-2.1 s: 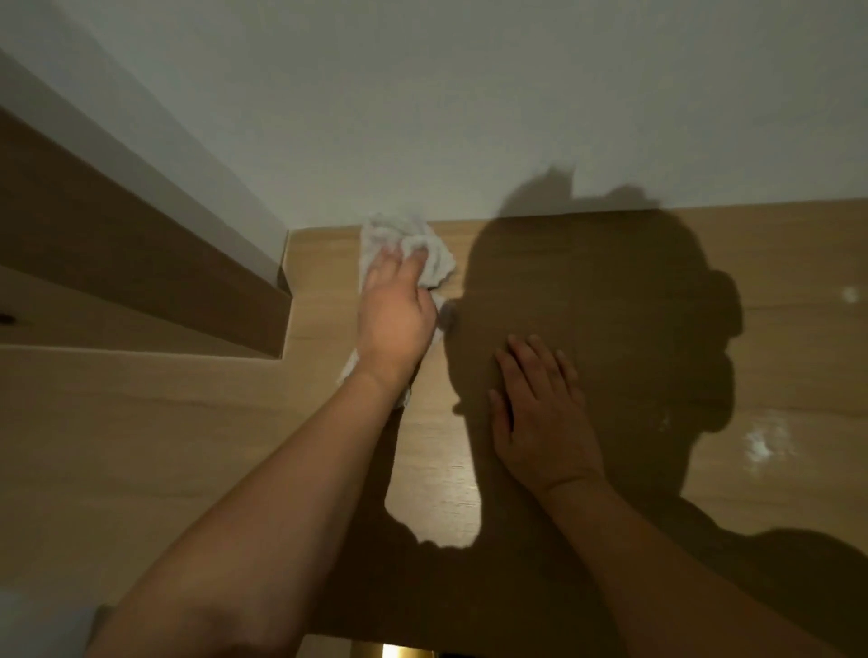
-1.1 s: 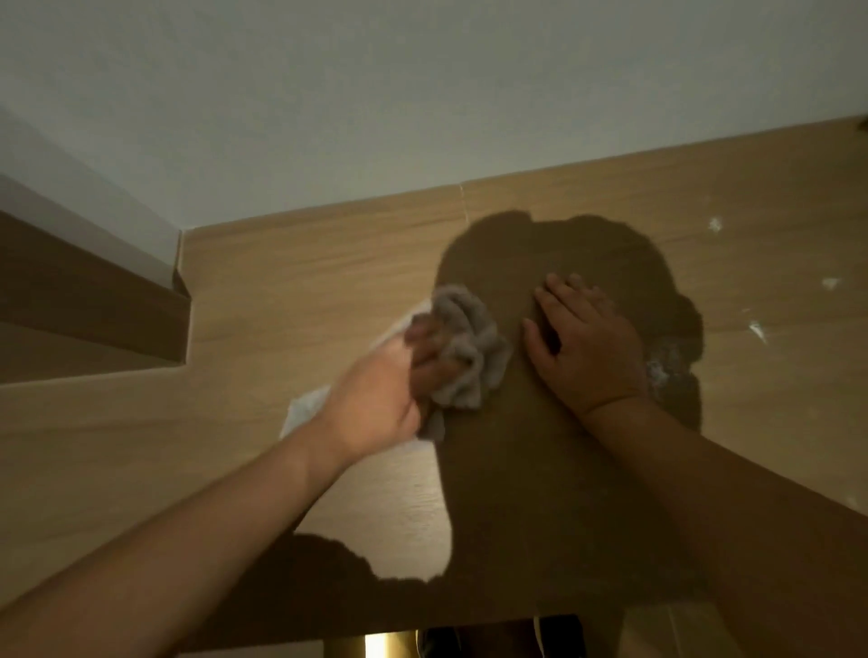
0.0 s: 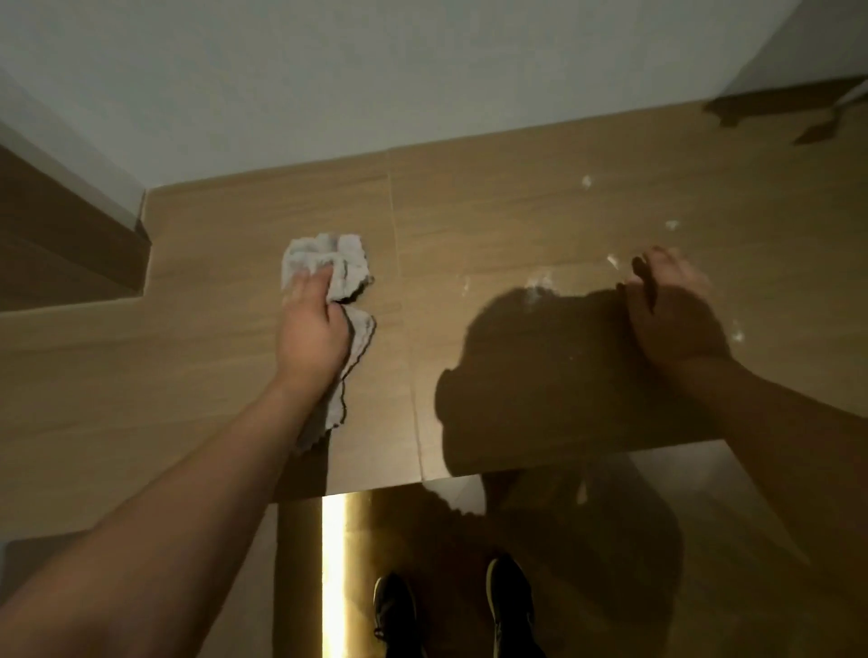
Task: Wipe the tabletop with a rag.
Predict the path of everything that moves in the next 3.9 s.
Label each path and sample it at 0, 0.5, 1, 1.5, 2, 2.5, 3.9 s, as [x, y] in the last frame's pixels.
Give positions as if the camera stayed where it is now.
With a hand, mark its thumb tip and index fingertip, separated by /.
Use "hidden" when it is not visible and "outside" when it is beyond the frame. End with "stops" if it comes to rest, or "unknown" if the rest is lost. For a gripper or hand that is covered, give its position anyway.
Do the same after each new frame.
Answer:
light gray rag: [332, 296] [365, 258] [472, 276] [482, 256] [453, 263] [476, 251] [594, 388]
left hand: [330, 301]/[330, 264] [361, 261]/[350, 228] [462, 291]/[485, 264] [471, 273]/[491, 254] [451, 273]/[458, 242] [464, 249]/[478, 216] [576, 393]/[599, 364]
right hand: [633, 277]/[650, 256] [646, 296]/[657, 278] [646, 294]/[654, 277] [645, 296]/[656, 279] [645, 293]/[653, 282] [648, 296]/[652, 279] [674, 283]/[664, 265]

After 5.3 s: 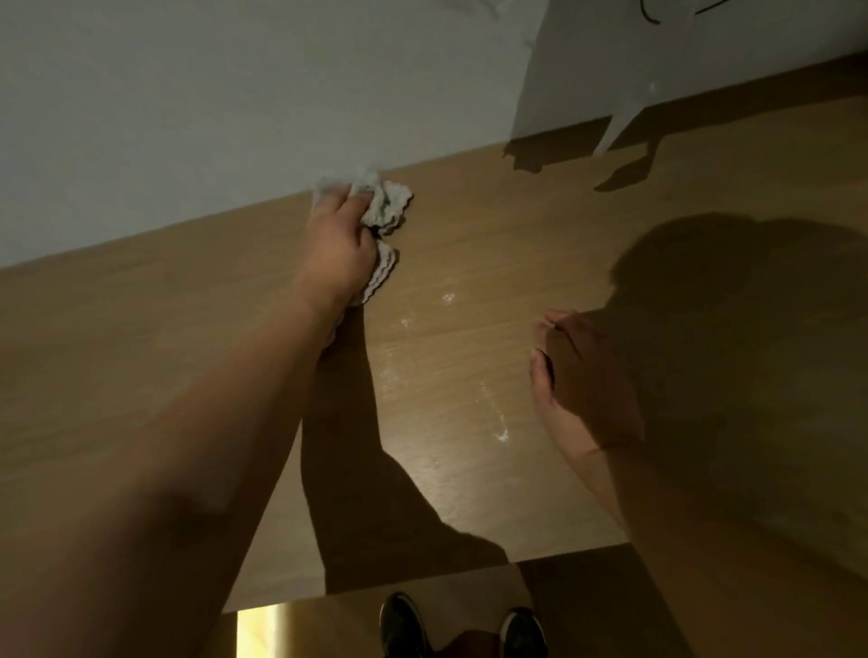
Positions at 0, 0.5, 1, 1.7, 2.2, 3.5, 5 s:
light gray rag: [369, 228] [446, 435] [436, 454] [451, 376] [435, 317] [451, 269] [696, 427]
left hand: [360, 234]/[368, 199] [435, 450]/[470, 427] [432, 498]/[455, 444] [455, 400]/[472, 359] [440, 324]/[435, 281] [457, 263]/[441, 225] [698, 423]/[716, 382]
right hand: [540, 355]/[543, 329] [543, 354]/[544, 332] [543, 349]/[545, 329] [543, 349]/[543, 327] [647, 359]/[649, 327] [664, 372]/[652, 353] [846, 338]/[831, 314]

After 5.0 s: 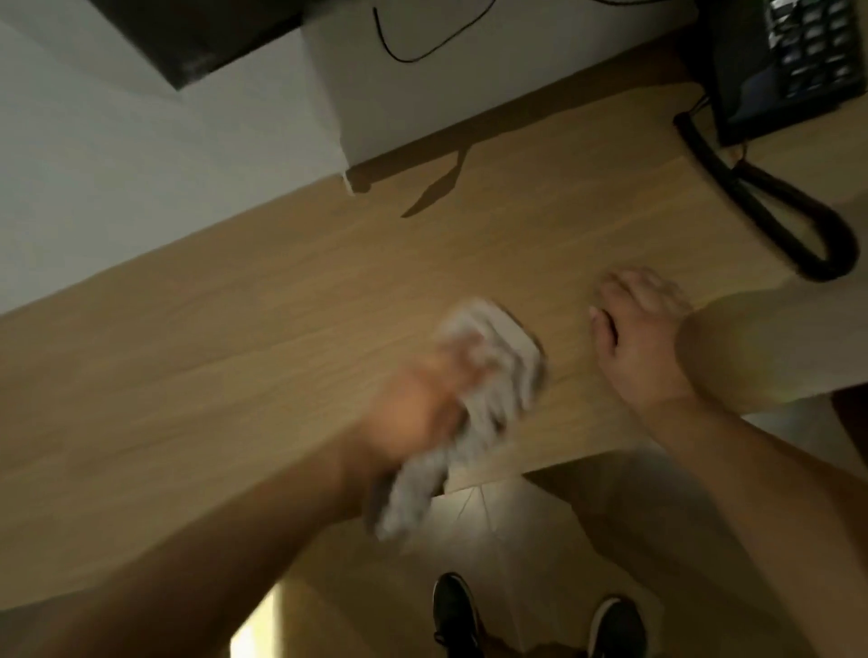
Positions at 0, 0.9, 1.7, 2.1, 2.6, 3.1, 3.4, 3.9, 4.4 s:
light gray rag: [468, 400] [420, 212] [474, 203] [526, 164] [581, 220] [628, 234] [717, 341] [698, 354] [727, 358]
left hand: [468, 397]/[487, 360] [416, 196]/[408, 183] [472, 195]/[457, 164] [524, 174]/[523, 152] [550, 252]/[591, 221] [612, 232]/[603, 195] [677, 368]/[672, 299] [598, 383]/[572, 329] [608, 352]/[612, 334]
right hand: [601, 309]/[605, 287] [603, 311]/[601, 288] [604, 308]/[601, 286] [607, 308]/[604, 286] [606, 304]/[602, 285] [797, 268]/[779, 234] [773, 292]/[748, 258] [711, 349]/[661, 308] [746, 331]/[713, 307]

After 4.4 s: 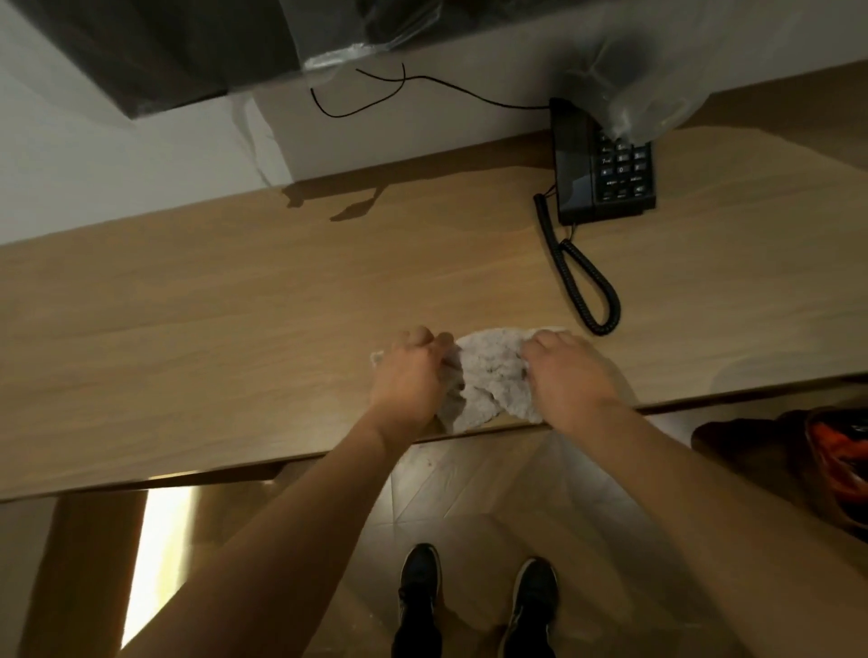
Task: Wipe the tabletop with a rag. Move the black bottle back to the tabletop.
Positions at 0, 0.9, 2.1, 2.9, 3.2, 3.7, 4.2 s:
light gray rag: [486, 377] [486, 333] stops
left hand: [441, 365]/[451, 352] [416, 314]/[431, 316] outside outside outside outside outside
right hand: [532, 364]/[521, 344] [528, 298]/[523, 290] outside outside unknown

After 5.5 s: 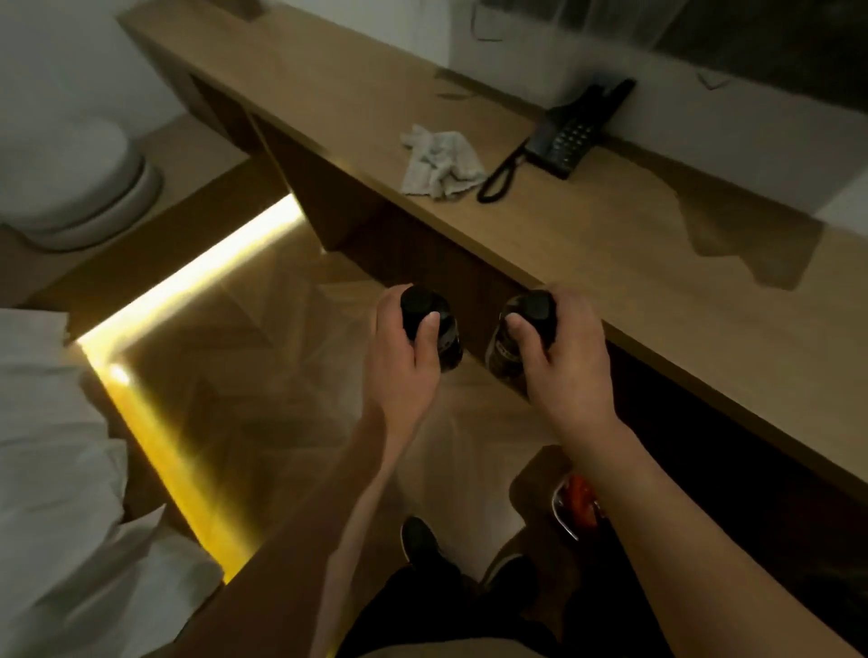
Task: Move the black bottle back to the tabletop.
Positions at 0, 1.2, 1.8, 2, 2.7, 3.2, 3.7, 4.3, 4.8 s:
black bottle: [433, 330] [181, 251] [134, 161] [114, 135] [92, 58] [76, 11] outside outside outside
black bottle: [518, 336] [252, 234] [199, 137] [173, 112] [133, 36] outside outside outside outside
left hand: [428, 310]/[415, 295] [157, 227]/[149, 222] [108, 130]/[102, 127] [89, 105]/[85, 103] [71, 33]/[68, 30] outside outside outside outside
right hand: [511, 316]/[528, 293] [227, 207]/[238, 193] [168, 110]/[181, 99] [145, 86]/[157, 77] [110, 10]/[124, 10] outside outside outside outside

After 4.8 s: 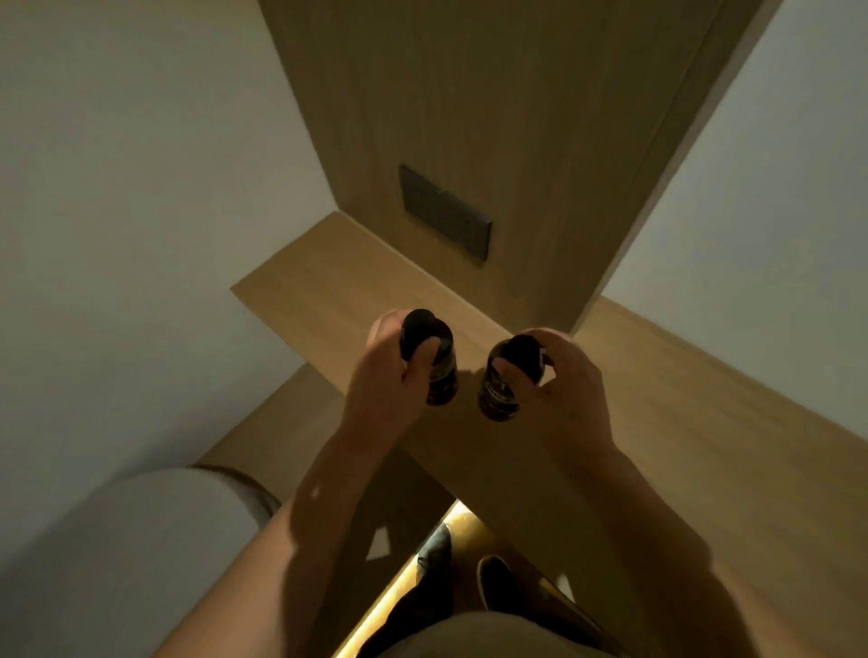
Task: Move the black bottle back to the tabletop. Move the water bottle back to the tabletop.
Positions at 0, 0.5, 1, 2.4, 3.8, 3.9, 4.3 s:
black bottle: [431, 358] [630, 349] [681, 282] [673, 257] [823, 508] [823, 508] hidden
black bottle: [509, 379] [669, 382] [709, 325] [687, 286] [789, 439] [789, 439] hidden
left hand: [433, 337]/[427, 329] [630, 343]/[619, 317] [674, 284]/[660, 277] [658, 262]/[642, 234] outside outside unknown
right hand: [502, 361]/[512, 343] [654, 369]/[675, 344] [698, 315]/[714, 315] [672, 286]/[686, 275] outside unknown

